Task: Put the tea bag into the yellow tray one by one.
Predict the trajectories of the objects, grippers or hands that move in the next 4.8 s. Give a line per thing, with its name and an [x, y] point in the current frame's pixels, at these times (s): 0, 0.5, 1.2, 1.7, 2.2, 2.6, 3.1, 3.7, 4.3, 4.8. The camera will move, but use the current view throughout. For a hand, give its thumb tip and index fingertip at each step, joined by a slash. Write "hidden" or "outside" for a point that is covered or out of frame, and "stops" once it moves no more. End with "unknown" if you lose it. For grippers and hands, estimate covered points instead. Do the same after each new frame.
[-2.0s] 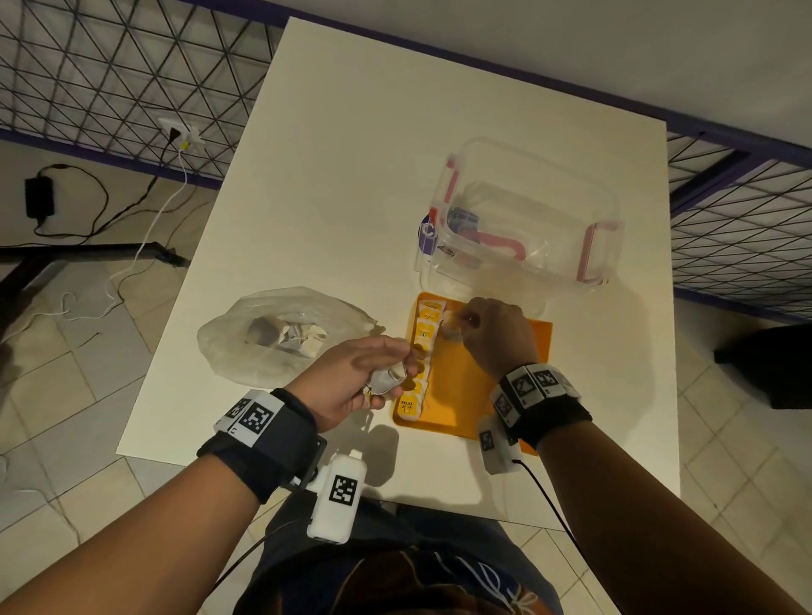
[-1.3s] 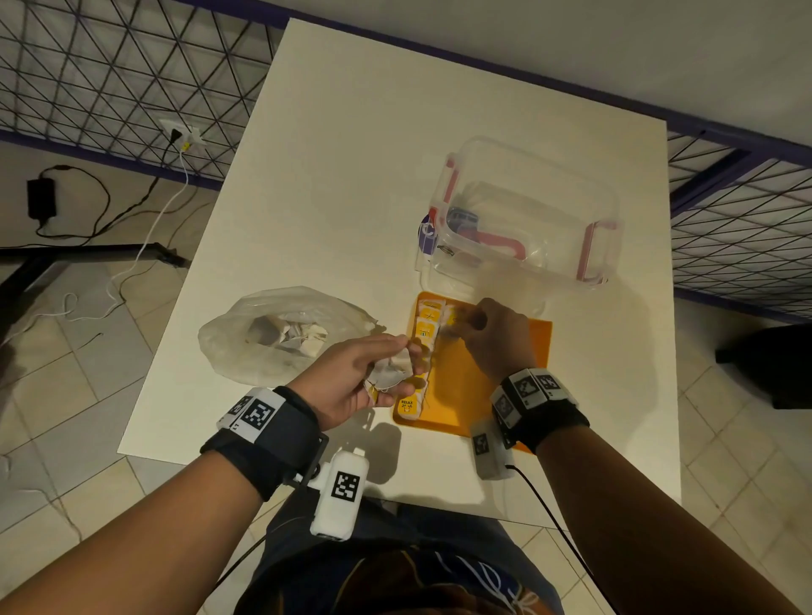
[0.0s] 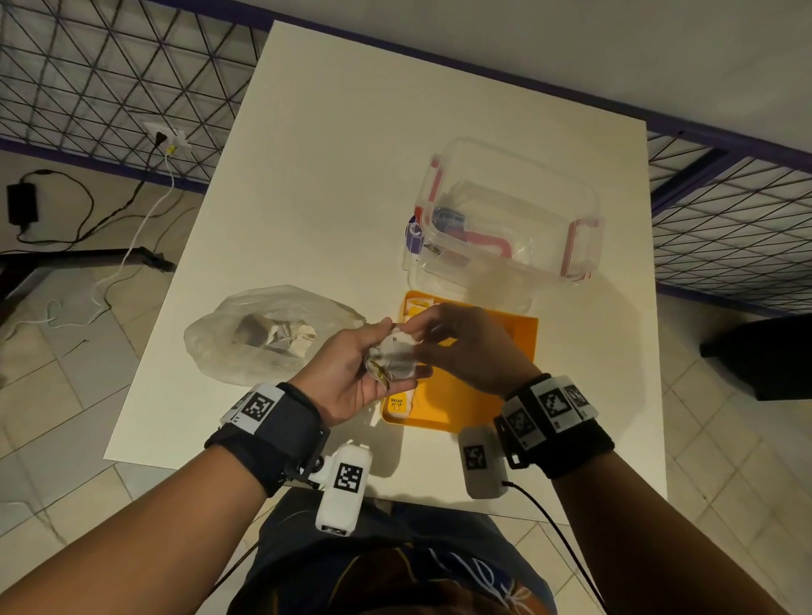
bunch of tea bags: [392, 356] [382, 360] [376, 365] [378, 364] [384, 354] [382, 356] [384, 356] [379, 361] [377, 361] [379, 370]
tea bag with yellow tag: hidden [404, 338] [396, 345] [419, 337] [421, 335] [443, 316] [448, 355] [438, 332] [436, 332] hidden
left hand: [394, 323]/[419, 335] [391, 327]/[412, 324] [399, 329]/[410, 334] [405, 325]/[416, 327] [412, 344]/[418, 330] [407, 343]/[415, 337] [405, 347]/[414, 341] [401, 350]/[412, 342] [386, 327]/[415, 331] [393, 321]/[406, 344]
right hand: [410, 344]/[408, 334] [414, 338]/[421, 331] [415, 339]/[405, 332] [432, 315]/[433, 308] [429, 317]/[428, 311] [446, 312]/[458, 315] [451, 342]/[459, 343] [449, 323]/[444, 322] [448, 316]/[452, 306] [410, 361]/[401, 339]

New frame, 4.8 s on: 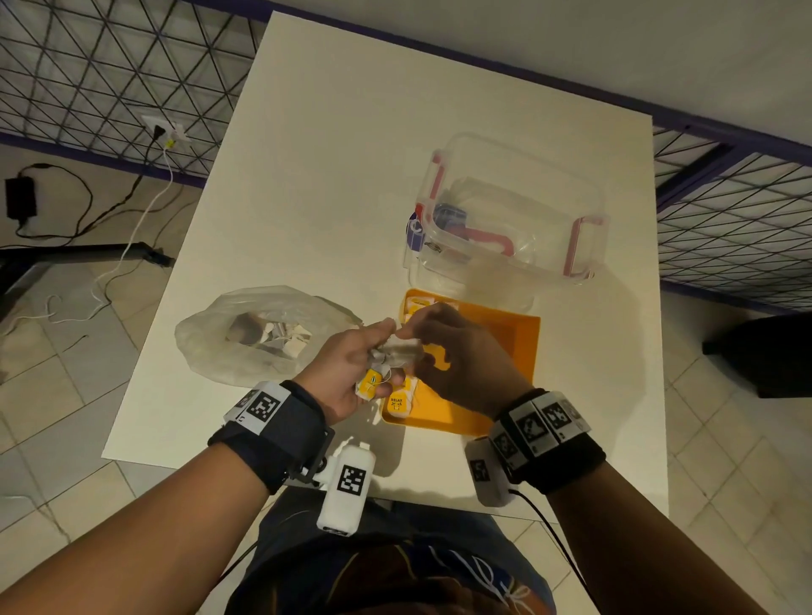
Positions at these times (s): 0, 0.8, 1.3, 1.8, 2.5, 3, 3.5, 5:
bunch of tea bags: [378, 370] [378, 354] [381, 335] [381, 337] [380, 357] [375, 356] [384, 352] hidden
tea bag with yellow tag: [402, 351] [410, 332] [416, 337] [438, 324] [436, 342] [432, 339] hidden [437, 329]
tea bag with yellow tag: hidden hidden hidden hidden hidden hidden [401, 336] [442, 344]
left hand: [393, 321]/[406, 344] [402, 325]/[413, 321] [409, 339]/[410, 323] [406, 341]/[411, 330] [398, 356]/[411, 345] [388, 354]/[400, 339] [409, 349]/[412, 348] [401, 353]/[412, 363]
right hand: [410, 361]/[401, 339] [423, 333]/[415, 326] [429, 324]/[424, 321] [447, 314]/[451, 313] [443, 337]/[439, 334] [443, 322]/[450, 323] [407, 335]/[403, 325] [454, 336]/[447, 332]

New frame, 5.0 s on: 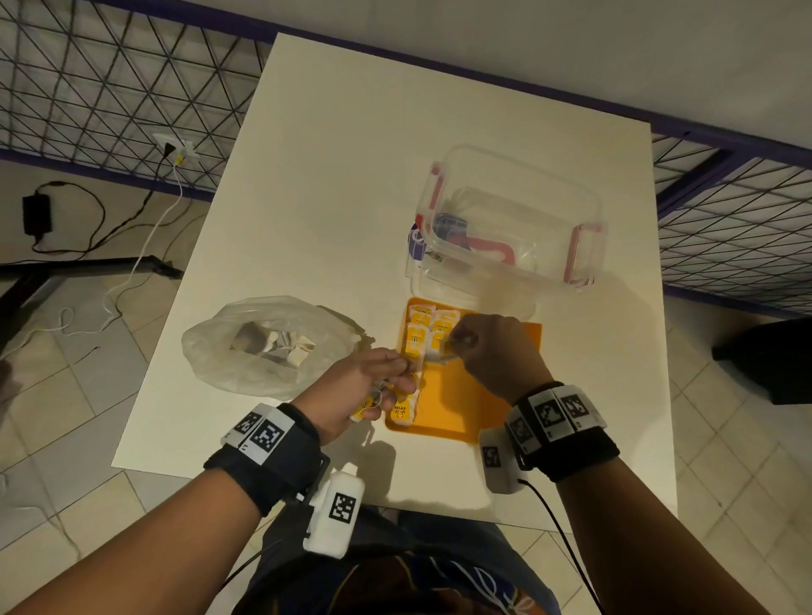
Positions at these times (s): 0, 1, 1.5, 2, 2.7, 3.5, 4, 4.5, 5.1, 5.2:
translucent plastic bag: [268, 345] [268, 345] [268, 345] [268, 345] [282, 341] [297, 350] [298, 351] [299, 353] [295, 357] [292, 353]
tea bag with yellow tag: [372, 401] [388, 378] [405, 338] [400, 341] [441, 387] [439, 374] [434, 364] stops
left hand: [403, 361]/[414, 371] [400, 368]/[411, 342] [401, 340]/[412, 323] [375, 338]/[375, 321] [299, 361]/[317, 346] [321, 369]/[326, 365] [308, 357]/[287, 359] [321, 367]/[317, 384] [324, 372]/[324, 379] [331, 370]/[332, 380]
right hand: [456, 344]/[449, 340] [419, 371]/[424, 379] [419, 337]/[423, 339] [419, 329]/[425, 334] [448, 373]/[444, 374] [445, 360]/[444, 363] [443, 349]/[440, 343] [340, 377]/[354, 353] [348, 363]/[352, 354] [352, 358]/[355, 350]

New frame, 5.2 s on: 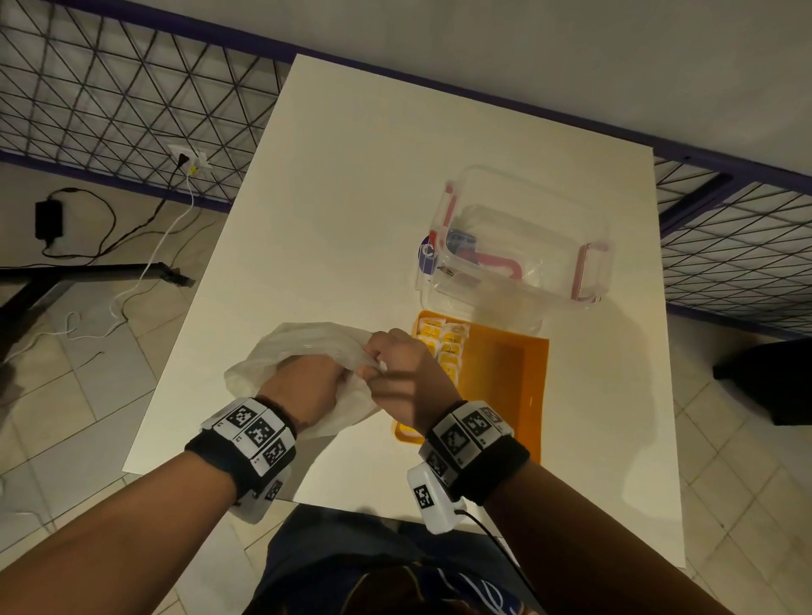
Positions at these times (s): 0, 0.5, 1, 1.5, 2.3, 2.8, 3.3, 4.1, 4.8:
bunch of tea bags: hidden [331, 338] [345, 351] [352, 362] [352, 362] [360, 359] [364, 365] [377, 364] [373, 368]
tea bag with yellow tag: hidden hidden [351, 305] [380, 314] [475, 378] [443, 395] [441, 389] stops
tea bag with yellow tag: hidden hidden hidden hidden hidden hidden hidden [394, 367] [455, 335]
left hand: [342, 380]/[343, 390] [309, 351]/[324, 334] [340, 326]/[364, 310] [365, 329]/[373, 325] [366, 343]/[376, 326] [370, 382]/[377, 339] [365, 369]/[383, 339] [377, 333]/[406, 343] [370, 358]/[388, 349]
right hand: [365, 368]/[368, 361] [367, 346]/[382, 348] [364, 320]/[364, 276] [384, 312]/[388, 301] [482, 367]/[488, 369] [451, 384]/[447, 387] [448, 370]/[450, 369] [390, 364]/[385, 351] [460, 324]/[473, 329]

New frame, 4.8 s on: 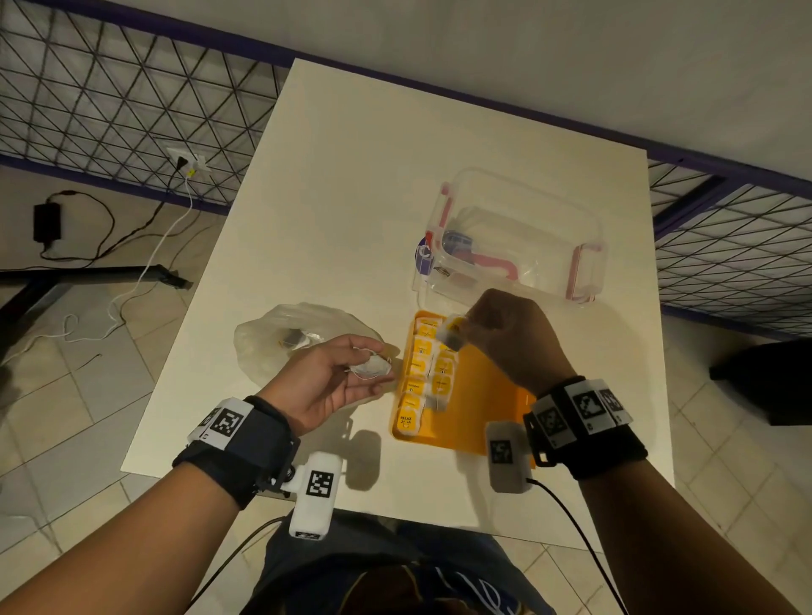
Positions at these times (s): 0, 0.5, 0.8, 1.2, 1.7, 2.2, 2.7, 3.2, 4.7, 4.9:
bunch of tea bags: [370, 366] [373, 370] [371, 371] [378, 365] [381, 354] [385, 346] hidden hidden hidden hidden
tea bag with yellow tag: [450, 334] [445, 415] [435, 406] stops
tea bag with yellow tag: hidden hidden hidden hidden [400, 358] [400, 348] [407, 349] [427, 326] [484, 334] [463, 366]
tea bag with yellow tag: hidden hidden hidden hidden hidden hidden [372, 341] [368, 351] [373, 371] [369, 372]
left hand: [367, 357]/[384, 348] [371, 359]/[391, 351] [370, 361]/[388, 353] [364, 372]/[392, 349] [393, 365]/[400, 347] [376, 340]/[386, 334] [365, 324]/[378, 318] [371, 326]/[373, 319] [390, 350]/[398, 337] [385, 351]/[393, 338]
right hand: [456, 323]/[469, 327] [447, 405]/[442, 403] [441, 390]/[442, 392] [442, 386]/[444, 384] [393, 369]/[398, 346] [409, 344]/[420, 344] [421, 345]/[426, 344] [436, 327]/[446, 328] [479, 333]/[486, 337] [476, 347]/[479, 350]

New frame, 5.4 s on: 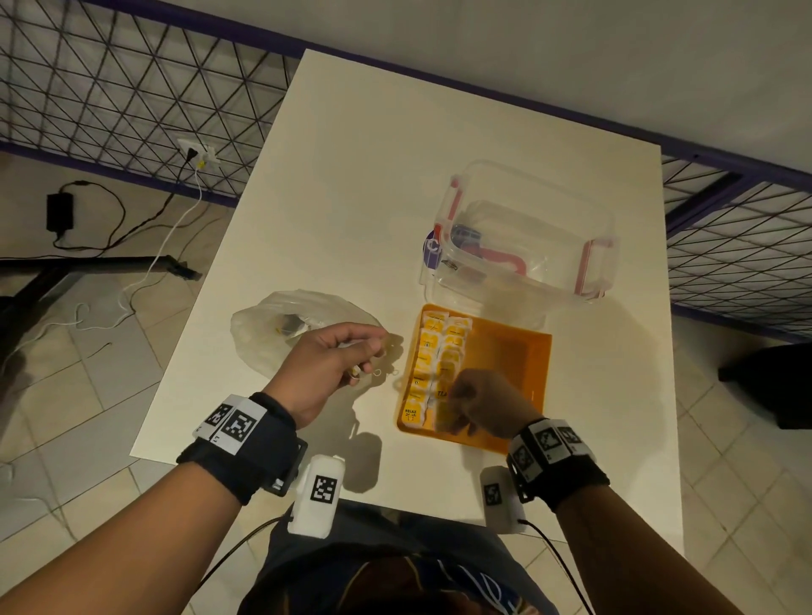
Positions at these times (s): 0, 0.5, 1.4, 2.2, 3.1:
tea bag with yellow tag: [358, 369] [348, 364] [399, 340] [451, 378] [434, 414]
left hand: [375, 345]/[385, 335] [357, 335]/[375, 333] [394, 342]/[395, 315] [303, 349]/[322, 348] [314, 361]/[337, 356]
right hand: [456, 402]/[451, 400] [444, 402]/[450, 397] [407, 353]/[412, 353] [457, 363]/[465, 368] [449, 401]/[445, 405]

